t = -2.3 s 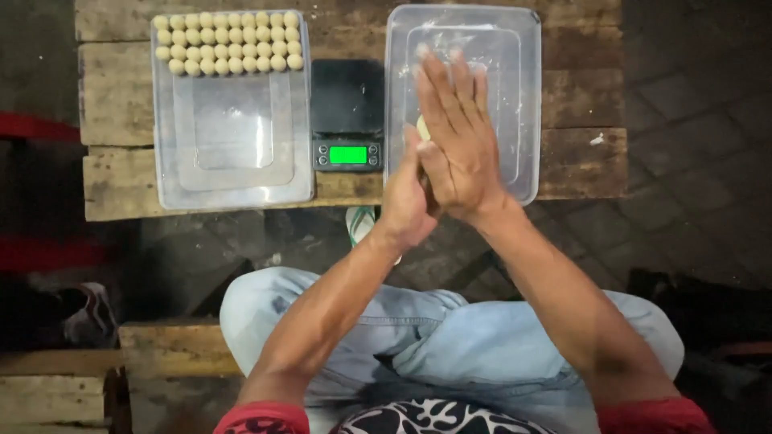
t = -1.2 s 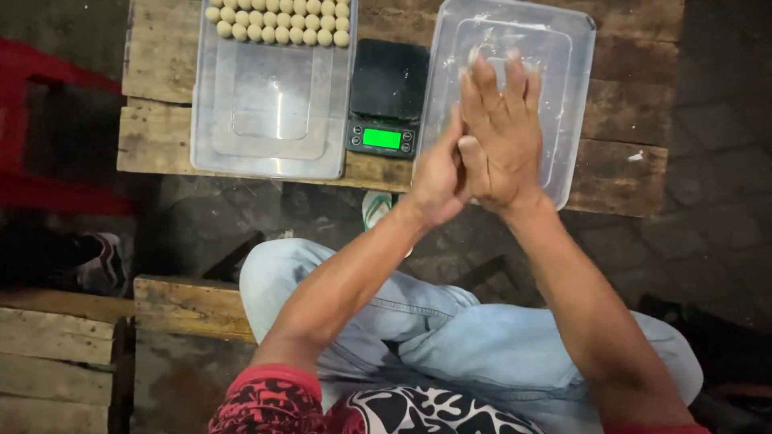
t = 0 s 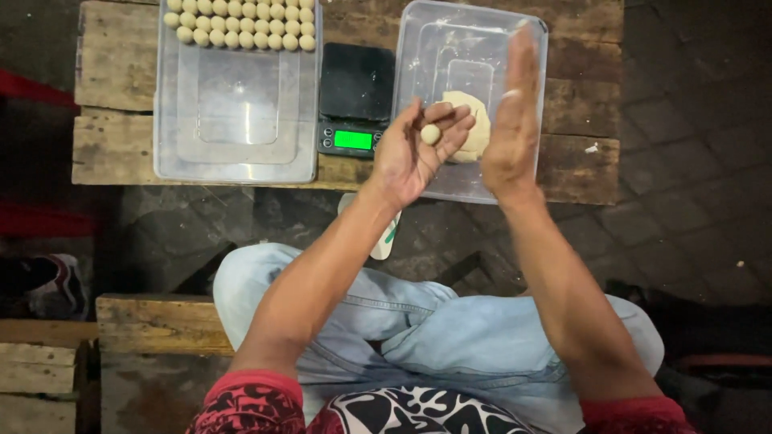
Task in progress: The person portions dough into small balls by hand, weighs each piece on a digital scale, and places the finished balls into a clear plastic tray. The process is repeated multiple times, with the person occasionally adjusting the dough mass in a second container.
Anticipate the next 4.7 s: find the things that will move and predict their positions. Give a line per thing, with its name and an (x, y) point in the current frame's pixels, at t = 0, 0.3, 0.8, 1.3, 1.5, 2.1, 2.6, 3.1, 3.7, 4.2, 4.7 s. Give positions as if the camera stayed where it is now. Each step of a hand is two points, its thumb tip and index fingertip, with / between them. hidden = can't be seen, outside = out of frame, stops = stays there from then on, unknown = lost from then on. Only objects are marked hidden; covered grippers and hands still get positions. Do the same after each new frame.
small dough ball: (431, 134) (335, 71) (257, 53) (197, 40) (176, 35) stops
small dough piece: hidden hidden hidden hidden hidden hidden hidden hidden (504, 117) (450, 114) (367, 89)
left hand: (419, 103)/(453, 108) (353, 88)/(346, 57) (162, 50)/(169, 32) (156, 53)/(153, 28) (162, 54)/(162, 31) (443, 199)/(451, 176) (459, 206)/(469, 198) (464, 203)/(469, 198) (465, 174)/(465, 165) (447, 127)/(445, 113) (361, 84)/(362, 73)
right hand: (510, 95)/(518, 38) (542, 114)/(550, 74) (503, 143)/(518, 119) (499, 137)/(513, 112) (506, 138)/(513, 119) (474, 150)/(494, 125) (479, 144)/(487, 129) (492, 138)/(497, 130) (504, 120)/(511, 114) (471, 124)/(466, 112) (507, 117)/(506, 112)

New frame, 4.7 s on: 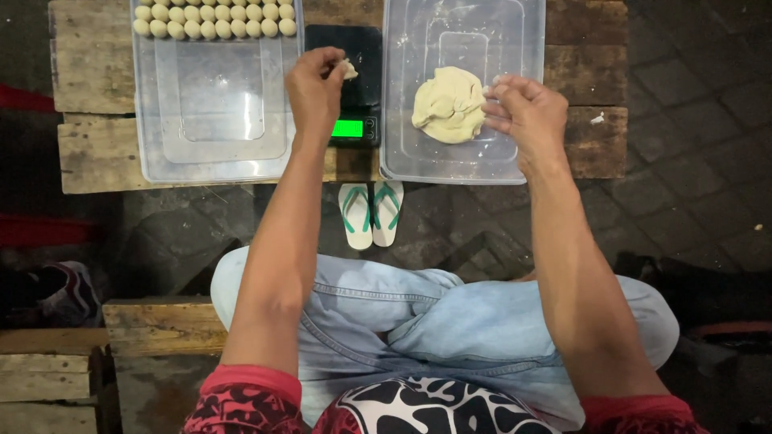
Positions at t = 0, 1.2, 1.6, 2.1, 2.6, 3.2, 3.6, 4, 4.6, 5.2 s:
left hand: (341, 65)/(341, 53) (457, 152)/(472, 129) (463, 143)/(467, 125) (450, 101)/(447, 86) (337, 60)/(331, 55) (297, 36)/(290, 26) (289, 34)/(286, 24) (368, 66)/(370, 63) (455, 140)/(459, 130) (460, 144)/(463, 123)
right hand: (495, 88)/(494, 83) (477, 118)/(481, 111) (481, 101)/(487, 93) (470, 86)/(454, 93) (485, 75)/(471, 92) (489, 80)/(481, 89) (489, 84)/(486, 87) (487, 101)/(487, 97) (479, 122)/(484, 113) (477, 104)/(488, 98)

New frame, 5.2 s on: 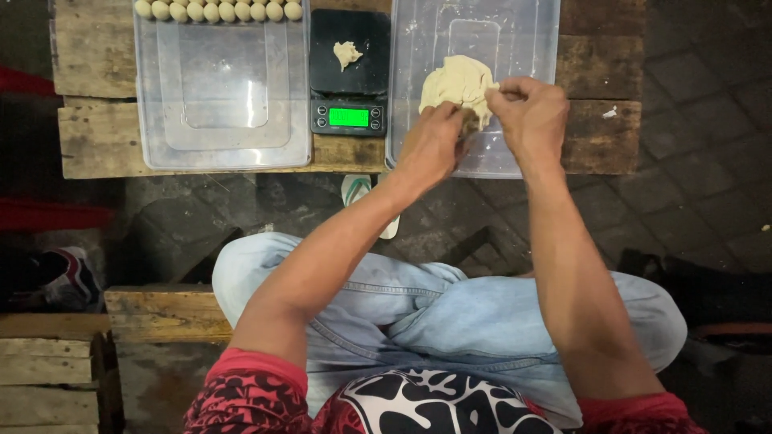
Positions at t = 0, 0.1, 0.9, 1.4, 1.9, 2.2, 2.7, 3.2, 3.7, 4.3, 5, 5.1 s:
small dough piece: (347, 53) (347, 53) (347, 53) (347, 53) (347, 53) (347, 53) (347, 53) (347, 53) (358, 56) (437, 106) (430, 107) (438, 105)
left hand: (467, 138)/(471, 116) (472, 123)/(472, 100) (373, 51)/(376, 43) (336, 49)/(334, 40) (299, 24)/(300, 17) (307, 25)/(309, 28) (317, 36)/(313, 25) (339, 52)/(322, 28) (357, 65)/(346, 54) (430, 114)/(426, 94) (427, 121)/(427, 101) (435, 122)/(436, 98)
right hand: (486, 97)/(497, 91) (485, 89)/(494, 84) (492, 74)/(478, 86) (487, 77)/(478, 88) (493, 76)/(484, 86) (492, 79)/(485, 87) (493, 80)/(488, 88) (492, 83)/(488, 87) (484, 87)/(481, 88) (442, 120)/(445, 93) (435, 113)/(440, 101) (437, 108)/(445, 95)

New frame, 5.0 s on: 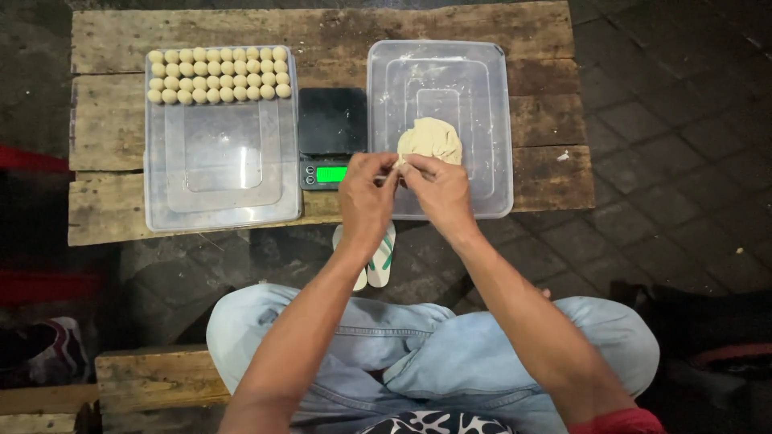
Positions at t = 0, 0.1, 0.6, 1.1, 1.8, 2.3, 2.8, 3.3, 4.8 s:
left hand: (399, 174)/(397, 157) (405, 174)/(404, 155) (400, 164)/(393, 148) (398, 161)/(395, 156) (400, 163)/(398, 158) (397, 159)/(392, 145) (394, 160)/(398, 158) (401, 160)/(407, 164) (347, 144)/(414, 124)
right hand: (406, 167)/(409, 157) (406, 163)/(413, 152) (412, 161)/(414, 147) (418, 162)/(419, 159) (404, 166)/(404, 154) (413, 159)/(418, 149) (413, 165)/(417, 151) (407, 161)/(416, 151) (367, 221)/(367, 160)

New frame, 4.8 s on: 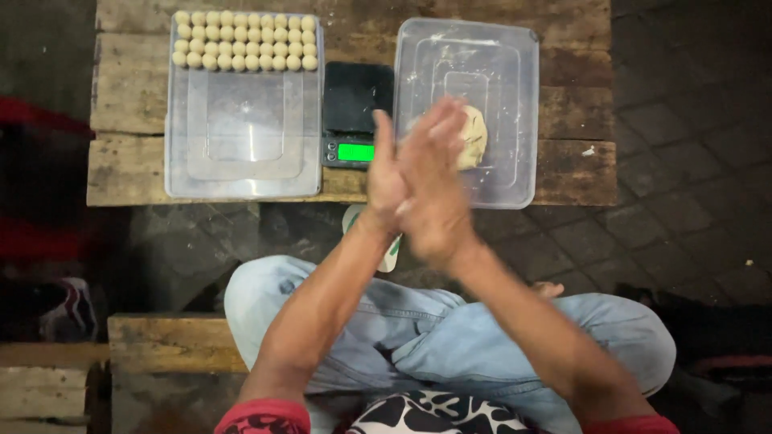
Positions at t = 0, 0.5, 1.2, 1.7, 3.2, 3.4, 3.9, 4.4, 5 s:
left hand: (383, 114)/(452, 100) (391, 221)/(435, 192) (380, 304)/(448, 252) (402, 231)/(446, 220) (301, 96)/(296, 76) (301, 90)/(289, 70) (298, 91)/(285, 72) (440, 210)/(444, 194) (435, 204)/(443, 205)
right hand: (401, 194)/(406, 131) (402, 229)/(423, 149) (415, 312)/(407, 261) (427, 306)/(403, 252) (479, 264)/(480, 250) (477, 262)/(477, 249) (475, 260)/(475, 248) (471, 199)/(488, 182) (464, 166)/(471, 156)

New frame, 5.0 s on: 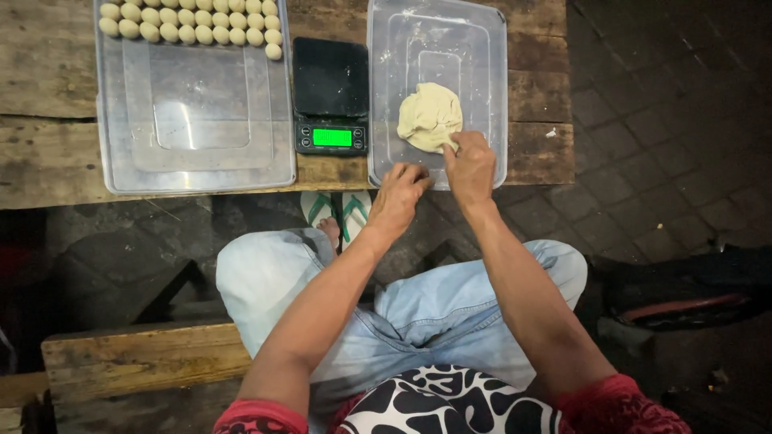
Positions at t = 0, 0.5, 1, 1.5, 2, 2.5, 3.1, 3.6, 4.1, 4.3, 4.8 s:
small dough piece: hidden hidden (459, 166) (430, 161) (401, 125) (373, 91) (338, 82) stops
left hand: (422, 187)/(429, 188) (422, 186)/(429, 184) (427, 187)/(425, 182) (432, 170)/(425, 157) (399, 134)/(393, 123) (371, 102)/(365, 92) (332, 83)/(323, 72) (419, 199)/(422, 185) (416, 186)/(417, 191) stops
right hand: (445, 148)/(453, 138) (452, 156)/(453, 141) (461, 168)/(468, 157) (469, 169)/(462, 147) (464, 233)/(479, 206) (458, 203)/(466, 187) (464, 245)/(462, 233) (462, 236)/(468, 232) (435, 167)/(454, 166) (434, 168)/(448, 166) (447, 169)/(449, 161)

